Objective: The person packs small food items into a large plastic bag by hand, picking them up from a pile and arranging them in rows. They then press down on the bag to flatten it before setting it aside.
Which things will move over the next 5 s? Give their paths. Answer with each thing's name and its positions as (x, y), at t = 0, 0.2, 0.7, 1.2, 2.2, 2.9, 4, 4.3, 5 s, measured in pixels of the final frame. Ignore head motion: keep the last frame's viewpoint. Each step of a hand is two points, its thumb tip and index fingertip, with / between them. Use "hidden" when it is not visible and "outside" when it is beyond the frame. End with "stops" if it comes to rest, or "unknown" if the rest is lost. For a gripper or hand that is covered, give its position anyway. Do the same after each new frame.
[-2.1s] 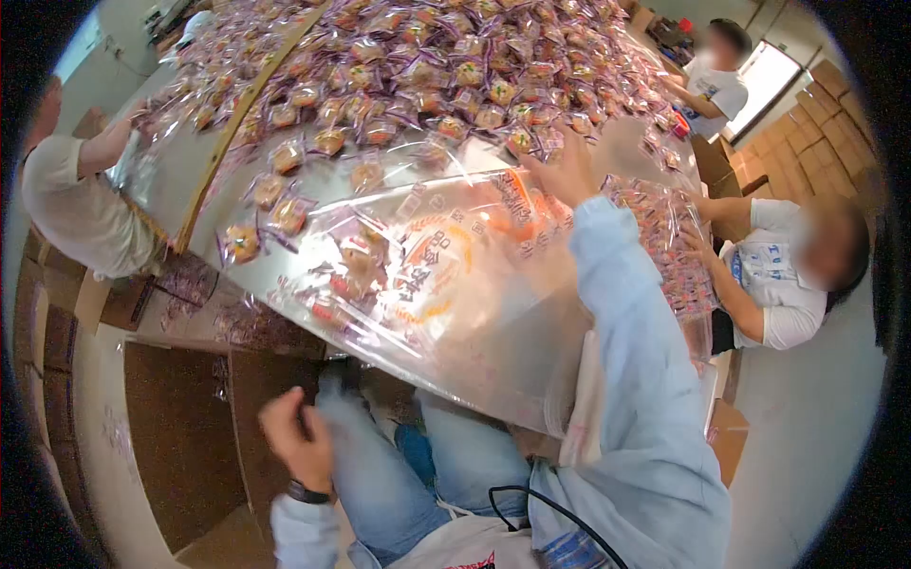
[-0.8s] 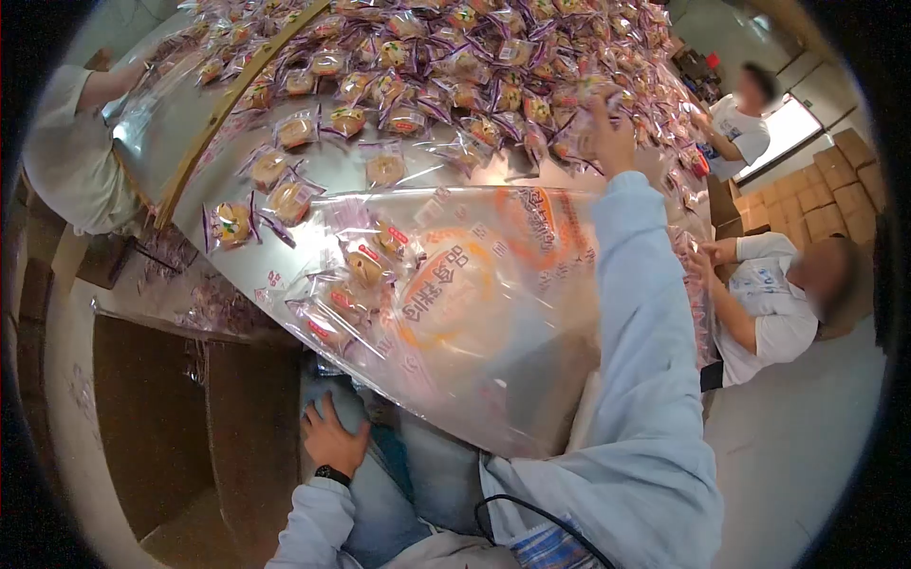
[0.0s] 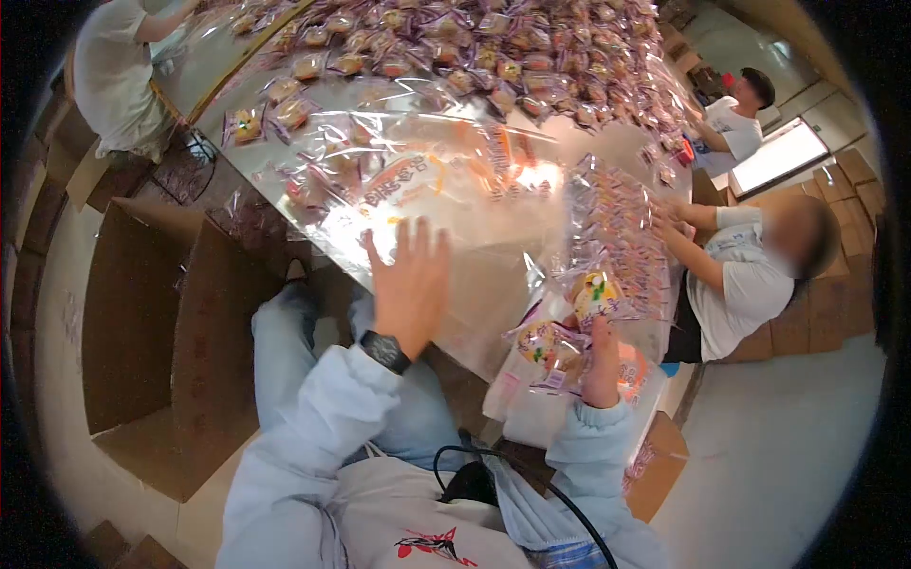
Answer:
large clear printed plastic bag: (413, 213) (418, 217) (412, 208) (376, 194) (388, 217) (380, 208) stops
handful of purple-wrapped pastries: (572, 327) (575, 342) (445, 230) (403, 128) (394, 170) (384, 169) (390, 120) (394, 125) (427, 126)
left hand: (441, 276)/(438, 240) (405, 274)/(407, 258) (401, 243)/(408, 229) (405, 266)/(426, 240) (312, 314)/(292, 292) (315, 310)/(293, 295) (316, 309)/(297, 295) stops
right hand: (601, 317)/(577, 313) (574, 337)/(560, 330) (441, 254)/(464, 240) (400, 139)/(415, 124) (395, 147)/(407, 133) (390, 146)/(403, 135) (407, 129)/(416, 109) (407, 142)/(415, 111) (456, 125)/(458, 119)

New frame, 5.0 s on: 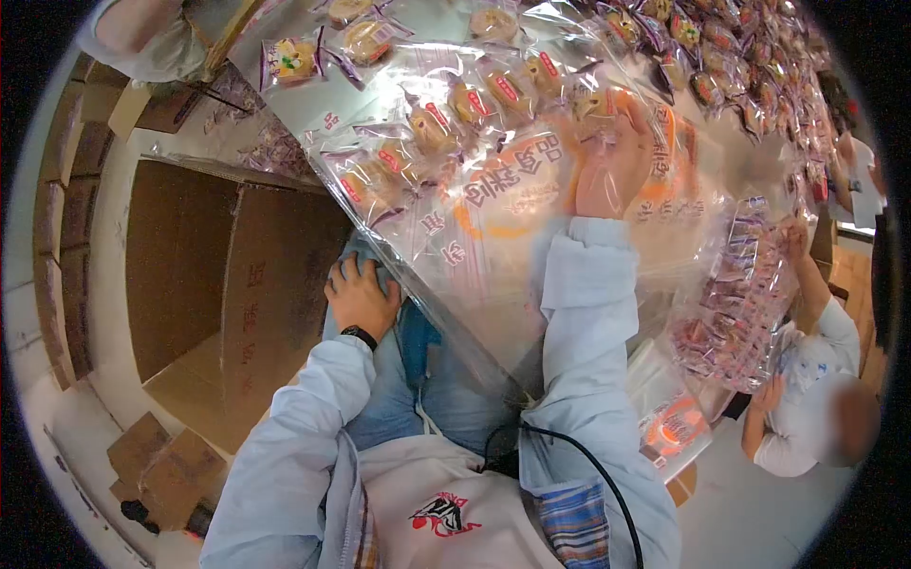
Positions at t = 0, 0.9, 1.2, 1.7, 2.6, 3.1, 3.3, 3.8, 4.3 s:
large clear printed plastic bag: (491, 199) (491, 199) (491, 199) (492, 208) (499, 228) (487, 246) (487, 239) (479, 232) (482, 228)
handful of purple-wrapped pastries: (584, 102) (560, 62) (557, 64) (565, 90) (600, 175) (600, 175) (600, 175) (600, 175) (600, 160)
left hand: (389, 282)/(370, 264) (389, 283)/(368, 263) (386, 280)/(368, 261) (396, 280)/(375, 259) (358, 282)/(336, 237) (317, 189)/(319, 152) (310, 288)/(307, 273) (387, 305)/(347, 256) (385, 283)/(346, 239)
right hand: (625, 113)/(626, 98) (562, 113)/(605, 82) (558, 113)/(605, 78) (559, 134)/(602, 108) (446, 354)/(459, 307) (447, 369)/(464, 318) (449, 344)/(497, 295) (486, 220)/(553, 184) (500, 202)/(562, 166)

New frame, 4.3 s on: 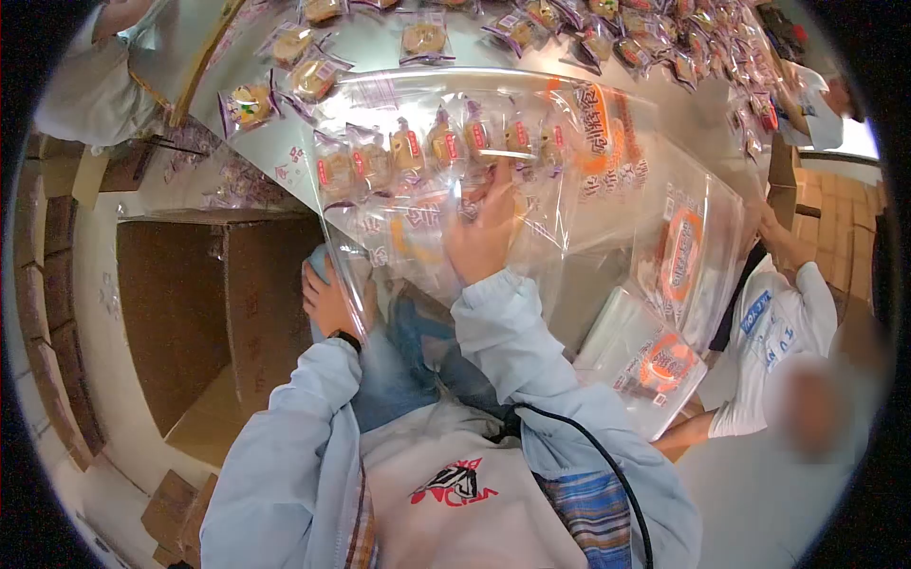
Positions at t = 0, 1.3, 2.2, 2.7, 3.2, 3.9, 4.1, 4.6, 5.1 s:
large clear printed plastic bag: (444, 220) (430, 224) (437, 219) (443, 216) (455, 233) (460, 261) stops
purple-wrapped pastry with green label: (248, 105) (315, 55) (294, 81) (286, 76) (204, 317) (444, 458) (438, 472) (423, 463) (472, 479)
purple-wrapped pastry: (312, 78) hidden hidden (311, 73) (310, 334) (488, 471) (478, 488) (443, 477) (479, 481)
purple-wrapped pastry: (290, 46) (290, 46) (307, 57) (316, 65) (311, 225) (515, 456) (540, 458) (512, 419) (534, 388)
left hand: (370, 288)/(326, 255) (328, 69)/(327, 32) (314, 79)/(313, 68) (318, 59)/(304, 65) (269, 441)/(228, 276) (469, 520)/(477, 457) (471, 524)/(484, 466) (451, 505)/(449, 464) (482, 498)/(501, 456)
right hand: (455, 195)/(502, 155) (474, 197)/(500, 162) (474, 207)/(498, 169) (476, 207)/(503, 171) (474, 249)/(521, 211) (526, 478)/(516, 418) (536, 468)/(546, 425) (501, 422)/(529, 384) (519, 389)/(533, 388)

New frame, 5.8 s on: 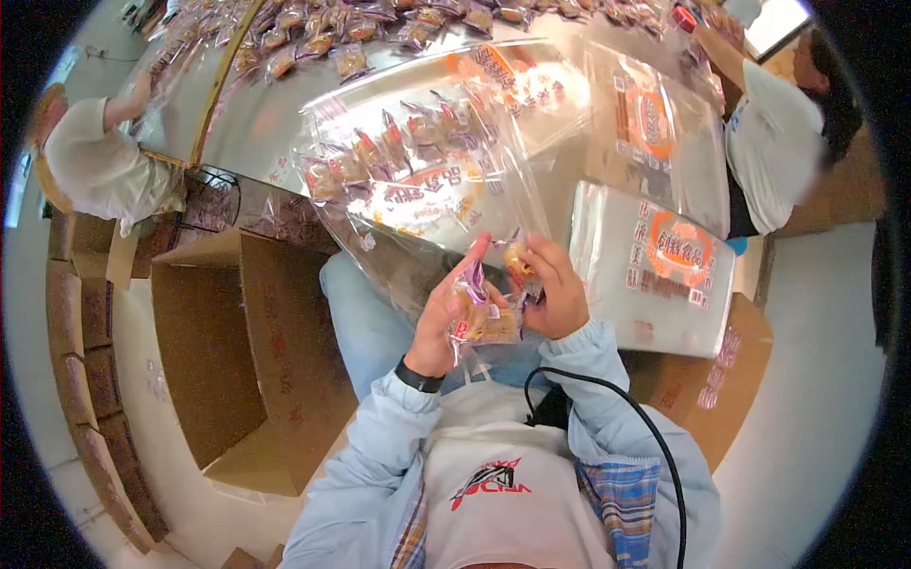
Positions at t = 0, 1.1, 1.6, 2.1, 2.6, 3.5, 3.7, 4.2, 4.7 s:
large clear printed plastic bag: (420, 192) (409, 176) (423, 177) (435, 163) (429, 164) (451, 169) (452, 171) (444, 180) (419, 194)
purple-wrapped pastry with green label: (484, 313) (447, 291) (449, 284) (460, 285) (467, 294) (448, 295) (445, 295) (467, 243) (472, 244)
purple-wrapped pastry: (487, 299) (454, 273) (459, 280) (467, 274) (474, 283) hidden hidden hidden hidden
purple-wrapped pastry: (518, 263) (477, 230) (492, 135) (490, 96) (490, 107) (481, 89) (477, 90) (467, 91) (467, 88)
left hand: (454, 295)/(484, 240) (398, 285)/(434, 210) (406, 275)/(448, 209) (445, 280)/(465, 208) (478, 295)/(457, 208) (542, 341)/(532, 272) (518, 329)/(514, 283) (518, 252)/(515, 237) (534, 261)/(524, 243)
right hand: (521, 284)/(524, 255) (482, 261)/(469, 215) (465, 135)/(492, 108) (490, 109)/(499, 90) (486, 119)/(494, 95) (477, 110)/(477, 79) (468, 102)/(474, 72) (463, 120)/(475, 80) (467, 113)/(471, 80)

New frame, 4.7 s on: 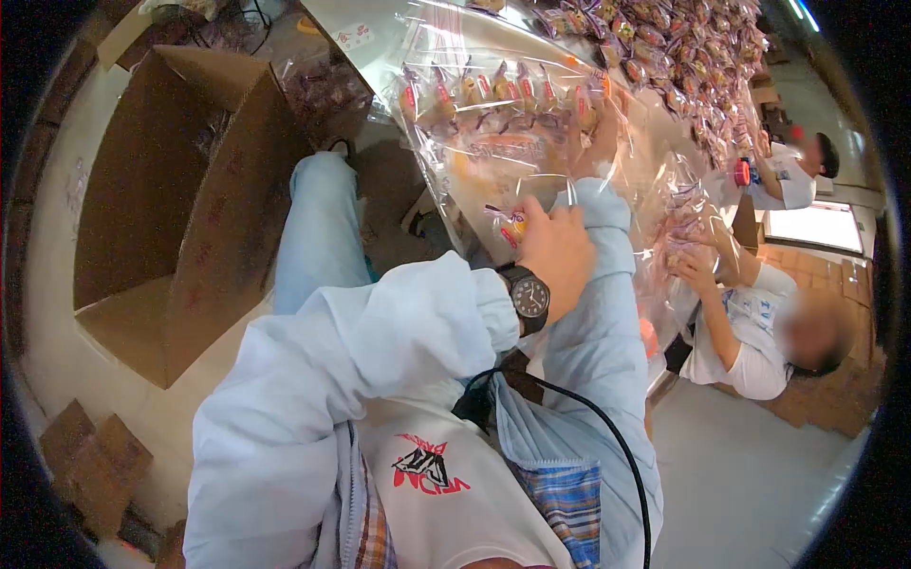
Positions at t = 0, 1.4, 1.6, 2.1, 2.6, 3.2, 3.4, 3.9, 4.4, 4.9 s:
large clear printed plastic bag: (501, 149) (500, 153) (488, 147) (511, 140) (525, 154) (534, 150) (537, 148) (542, 134) (544, 137) (528, 129)
purple-wrapped pastry with green label: (512, 225) (548, 235) (534, 236) (548, 223) (554, 227) (568, 217) (566, 217) (573, 210) (573, 215) (567, 221)
purple-wrapped pastry: (588, 100) (575, 89) (574, 79) (588, 100) (600, 110) (607, 100) (600, 100) (599, 95) (612, 92) (629, 131)
left hand: (559, 275)/(558, 254) (617, 316)/(610, 283) (608, 314)/(597, 281) (617, 297)/(606, 266) (620, 300)/(608, 269) (632, 288)/(620, 261) (628, 284)/(614, 258) (636, 287)/(620, 259) (631, 297)/(617, 253) (607, 294)/(598, 243)
right hand: (571, 116)/(596, 96) (575, 104)/(570, 78) (576, 105)/(568, 82) (587, 129)/(588, 108) (583, 142)/(586, 117) (577, 144)/(579, 116) (581, 137)/(583, 109) (574, 116)/(580, 87) (553, 144)/(564, 111) (521, 116)/(534, 81)

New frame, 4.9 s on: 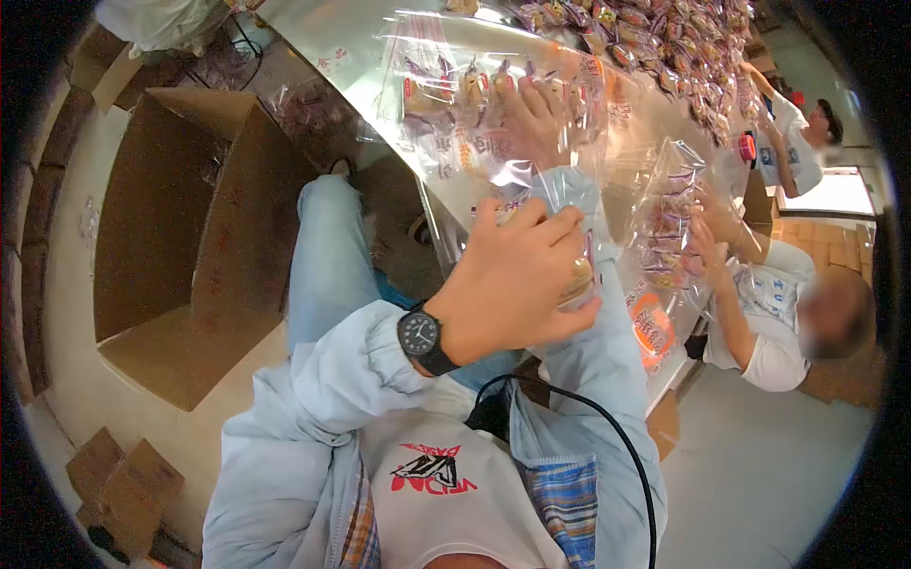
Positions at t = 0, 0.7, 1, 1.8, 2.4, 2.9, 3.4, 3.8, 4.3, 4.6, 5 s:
large clear printed plastic bag: (491, 135) (483, 157) (486, 165) (486, 165) (491, 160) (485, 149) (483, 143) stops
purple-wrapped pastry with green label: (534, 228) (427, 348) (434, 324) (434, 297) hidden hidden hidden hidden (411, 91) (410, 85) (423, 55)
purple-wrapped pastry: (576, 277) (440, 346) (446, 313) (500, 336) (465, 290) (461, 223) (479, 157) (471, 153) (462, 153) stops
left hand: (583, 299)/(569, 247) (442, 367)/(452, 306) (443, 305)/(453, 282) (444, 303)/(425, 242) (426, 265)/(422, 205) (409, 261)/(400, 204) (452, 221)/(439, 168) (432, 103)/(409, 88) (417, 76)/(405, 73) (436, 72)/(401, 57) (429, 68)/(412, 47)
right hand: (496, 119)/(503, 82) (468, 213)/(477, 177) (502, 310)/(493, 274) (480, 350)/(491, 293) (454, 312)/(454, 269) (463, 243)/(487, 196) (474, 178)/(495, 139) (460, 177)/(472, 133) stops

